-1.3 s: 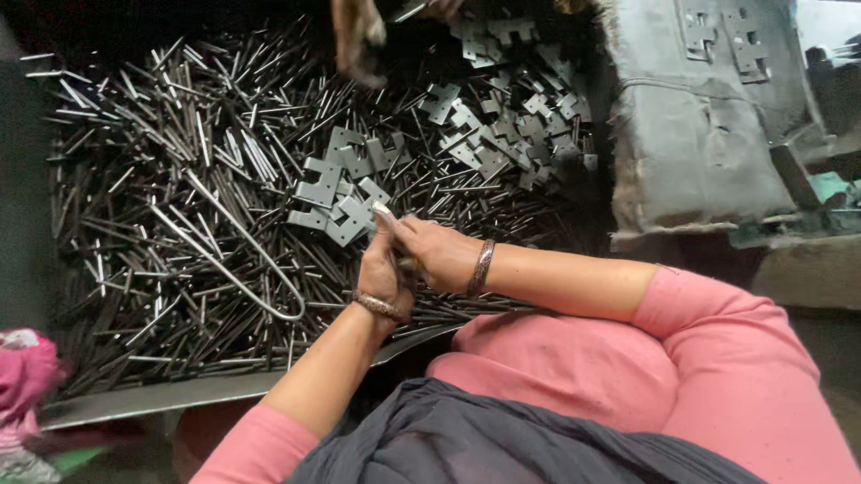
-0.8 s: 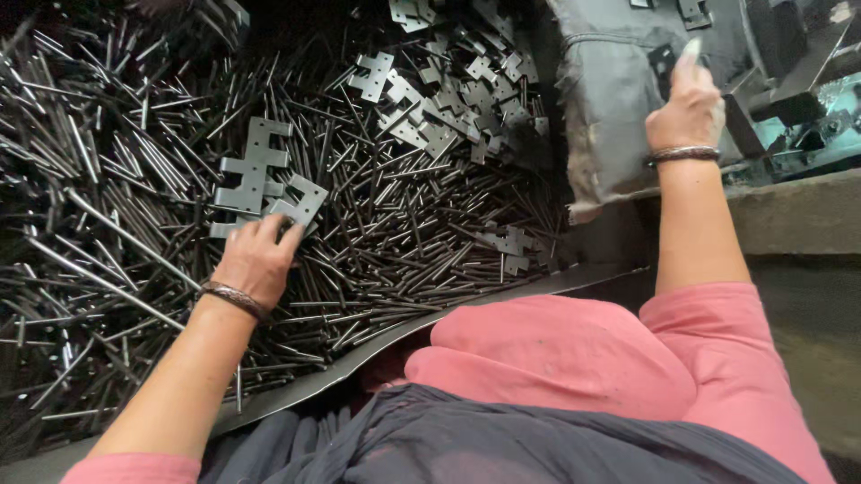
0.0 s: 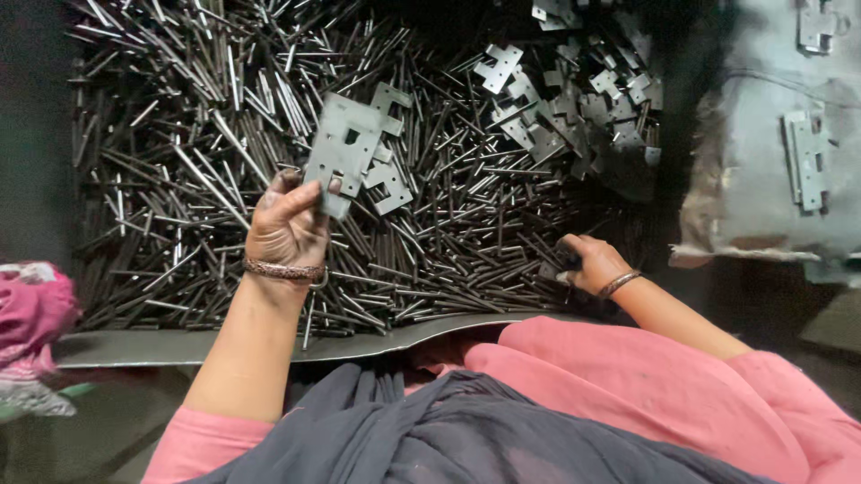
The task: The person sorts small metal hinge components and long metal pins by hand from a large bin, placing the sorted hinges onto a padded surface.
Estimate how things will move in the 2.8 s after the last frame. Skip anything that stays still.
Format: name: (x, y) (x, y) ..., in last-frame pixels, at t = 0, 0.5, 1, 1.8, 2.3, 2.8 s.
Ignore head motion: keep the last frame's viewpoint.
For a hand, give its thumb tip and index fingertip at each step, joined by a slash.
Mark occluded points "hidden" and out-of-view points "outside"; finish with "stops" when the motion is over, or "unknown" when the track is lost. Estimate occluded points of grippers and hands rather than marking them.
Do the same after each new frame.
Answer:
shiny notched hinge leaf: (342, 151) (416, 239) (379, 192) (518, 177) (825, 108) (777, 159)
grey notched hinge leaf: (560, 262) (542, 239) (547, 188) (529, 204) (826, 113) (790, 167)
steel hinge leaf with holes: (386, 114) (386, 114) (386, 114) (393, 154) (379, 161) (362, 170)
left hand: (317, 183)/(310, 166) (401, 232)/(410, 228) (395, 185)/(396, 173) (425, 196)/(402, 141) (387, 179)/(382, 157) (383, 160)/(391, 107)
right hand: (561, 280)/(561, 244) (559, 236)/(556, 203) (568, 212)/(569, 178) (545, 208)/(527, 169) (804, 162)/(860, 111) (535, 165)/(513, 138)

